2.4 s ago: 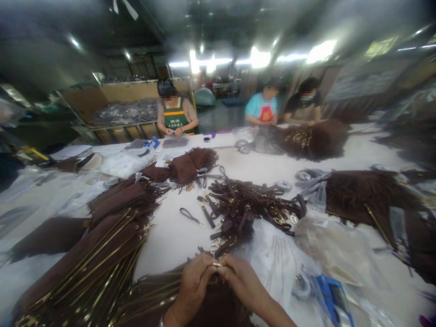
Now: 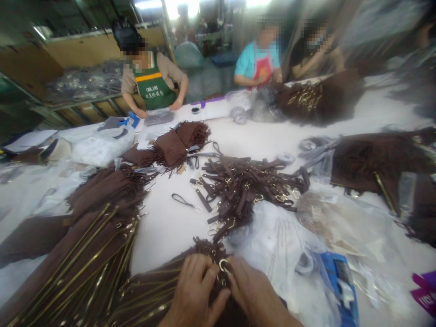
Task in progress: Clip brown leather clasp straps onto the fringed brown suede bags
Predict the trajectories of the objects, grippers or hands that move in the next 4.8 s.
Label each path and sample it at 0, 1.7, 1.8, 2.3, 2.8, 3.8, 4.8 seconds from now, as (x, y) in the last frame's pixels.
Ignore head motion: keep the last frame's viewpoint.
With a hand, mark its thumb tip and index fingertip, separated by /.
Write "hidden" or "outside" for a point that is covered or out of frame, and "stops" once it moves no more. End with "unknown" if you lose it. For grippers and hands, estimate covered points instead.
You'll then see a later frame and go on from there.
brown leather strap with gold clasp: (224, 268) (234, 296) (236, 295) hidden hidden hidden hidden
brown leather strap with gold clasp: hidden hidden hidden (220, 226) (222, 223) (228, 263) (224, 278)
left hand: (224, 289)/(221, 272) (224, 282)/(228, 286) (223, 280)/(226, 280) unknown
right hand: (230, 275)/(225, 267) (236, 300)/(231, 288) unknown

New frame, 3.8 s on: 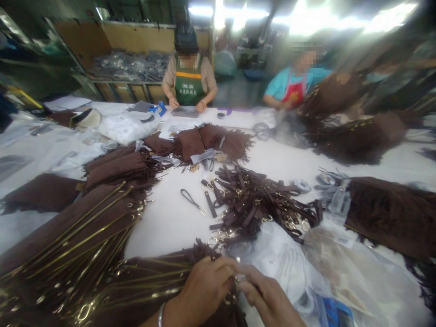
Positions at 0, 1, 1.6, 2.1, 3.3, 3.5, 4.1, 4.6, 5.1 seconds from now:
brown leather strap with gold clasp: (236, 278) (231, 293) (237, 283) (228, 276) (234, 299) (234, 307) (222, 286) (220, 285) (225, 298)
left hand: (231, 277)/(239, 270) (229, 285)/(232, 289) (219, 288)/(228, 281) (216, 286)/(224, 278) (220, 284)/(224, 276) (213, 290)/(219, 290) (214, 320)/(208, 320) (209, 288)/(208, 298) (214, 293)/(226, 291)
right hand: (244, 284)/(235, 282) (235, 295)/(227, 297) (238, 290)/(229, 285) (231, 287)/(225, 274) (237, 312)/(231, 295) (241, 310)/(232, 316) (225, 298)/(221, 290) (224, 297)/(220, 277) (232, 300)/(231, 308)

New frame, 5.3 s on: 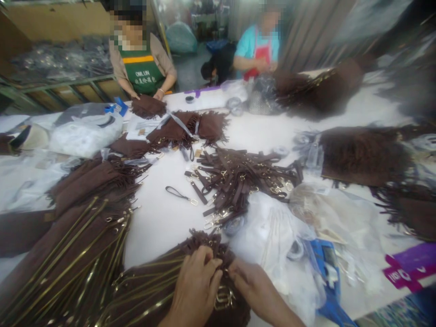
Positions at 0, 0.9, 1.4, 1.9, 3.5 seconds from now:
brown leather strap with gold clasp: (225, 275) (227, 272) (223, 267) (224, 265) hidden
left hand: (216, 273)/(222, 265) (228, 283)/(219, 290) (212, 274)/(222, 268) (221, 272)/(225, 266) unknown
right hand: (233, 277)/(232, 283) (228, 271)/(231, 279) (227, 273)/(226, 277) (226, 265)/(230, 273) (220, 198)/(219, 201)

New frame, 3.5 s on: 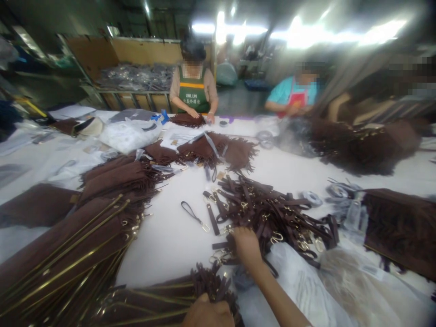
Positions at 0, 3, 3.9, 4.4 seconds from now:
brown leather strap with gold clasp: (230, 242) outside outside outside
right hand: (238, 236)/(235, 238) outside outside outside

